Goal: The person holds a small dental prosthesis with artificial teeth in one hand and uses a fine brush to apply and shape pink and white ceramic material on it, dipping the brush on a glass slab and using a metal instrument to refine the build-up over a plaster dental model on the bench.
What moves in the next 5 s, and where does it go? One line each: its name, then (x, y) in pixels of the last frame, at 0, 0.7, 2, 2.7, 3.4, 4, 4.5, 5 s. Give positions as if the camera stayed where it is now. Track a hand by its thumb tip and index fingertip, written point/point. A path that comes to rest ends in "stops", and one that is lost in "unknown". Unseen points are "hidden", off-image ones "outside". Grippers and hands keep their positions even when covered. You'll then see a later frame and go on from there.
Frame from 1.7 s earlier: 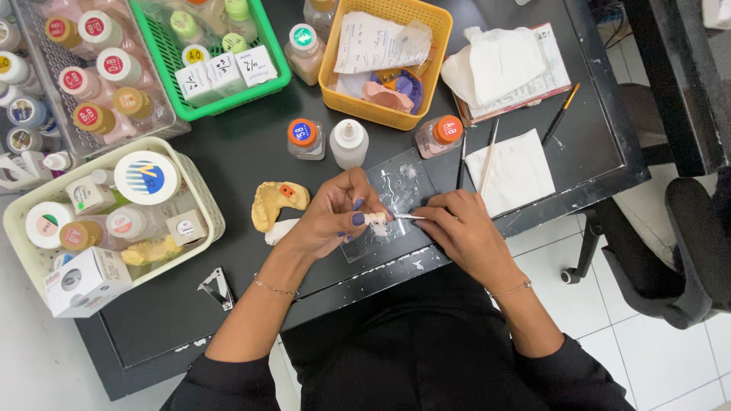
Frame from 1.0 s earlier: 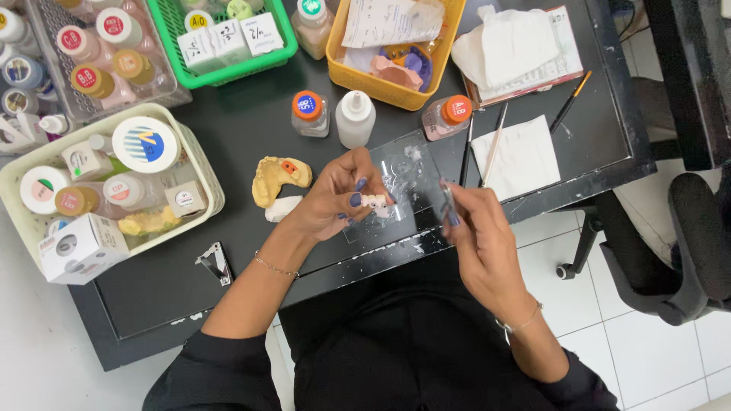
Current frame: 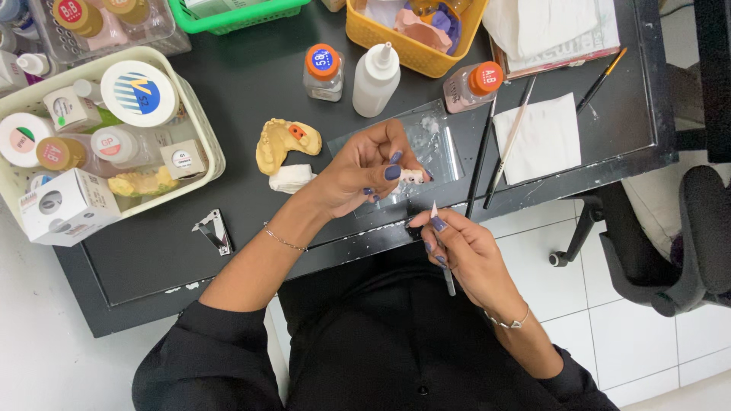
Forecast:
small dental bridge with white teeth: (411, 176) (411, 175) (409, 165) (410, 167) (412, 163) (406, 149) (410, 156) (442, 256)
silver metal scalpel: (443, 249) (443, 252) (452, 223) (454, 237) (457, 218) (461, 237) (549, 265) (622, 314)
left hand: (394, 171)/(388, 158) (393, 170)/(390, 158) (387, 162)/(389, 150) (386, 164)/(387, 151) (396, 164)/(387, 150) (380, 147)/(388, 132) (389, 160)/(395, 147) (419, 261)/(417, 247)
right hand: (439, 222)/(413, 226) (439, 219)/(421, 237) (436, 202)/(419, 195) (441, 203)/(420, 222) (435, 196)/(427, 178) (463, 198)/(445, 190) (520, 236)/(504, 224) (567, 289)/(561, 258)

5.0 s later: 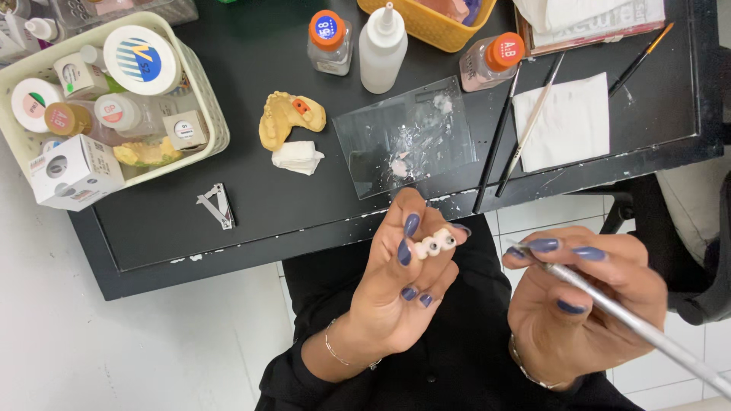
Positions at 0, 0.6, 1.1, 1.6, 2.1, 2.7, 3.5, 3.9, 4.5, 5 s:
small dental bridge with white teeth: (434, 244) (456, 267) (452, 267) (454, 265) (454, 263) (458, 266) (456, 265) (454, 263) (455, 264) (449, 261)
silver metal scalpel: (634, 323) (618, 336) (610, 327) (605, 308) (603, 305) (602, 301) (596, 306) (599, 292) (624, 255) (596, 309)
left hand: (406, 248)/(410, 233) (424, 254)/(434, 250) (421, 254)/(434, 248) (420, 251)/(433, 250) (418, 250)/(426, 257) (425, 262)/(430, 253) (430, 269)/(425, 250) (425, 263)/(427, 247) (445, 283)/(407, 247) (433, 273)/(410, 240)
right hand: (571, 290)/(568, 255) (555, 314)/(562, 297) (556, 308)/(578, 293) (564, 324)/(555, 290) (520, 298)/(571, 273) (526, 302)/(573, 265) (526, 296)/(571, 265) (545, 284)/(576, 265) (589, 241)/(591, 224) (536, 297)/(546, 281)

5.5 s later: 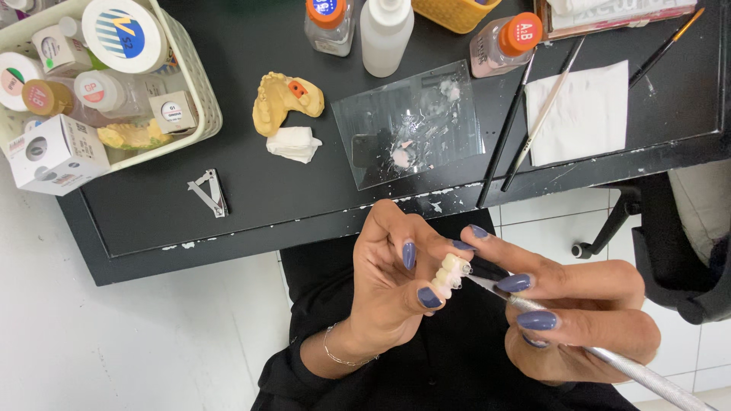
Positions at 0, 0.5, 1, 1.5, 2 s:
silver metal scalpel: (596, 348) (596, 344) (594, 343) (600, 335) (664, 303)
left hand: (430, 291)/(406, 249) (435, 290)/(406, 249) (443, 291)/(407, 249) (444, 287)/(409, 247) (413, 266)/(417, 255)
right hand: (506, 310)/(547, 305) (513, 313)/(552, 302) (515, 318)/(549, 304) (538, 306)/(560, 292) (634, 299)/(626, 251)

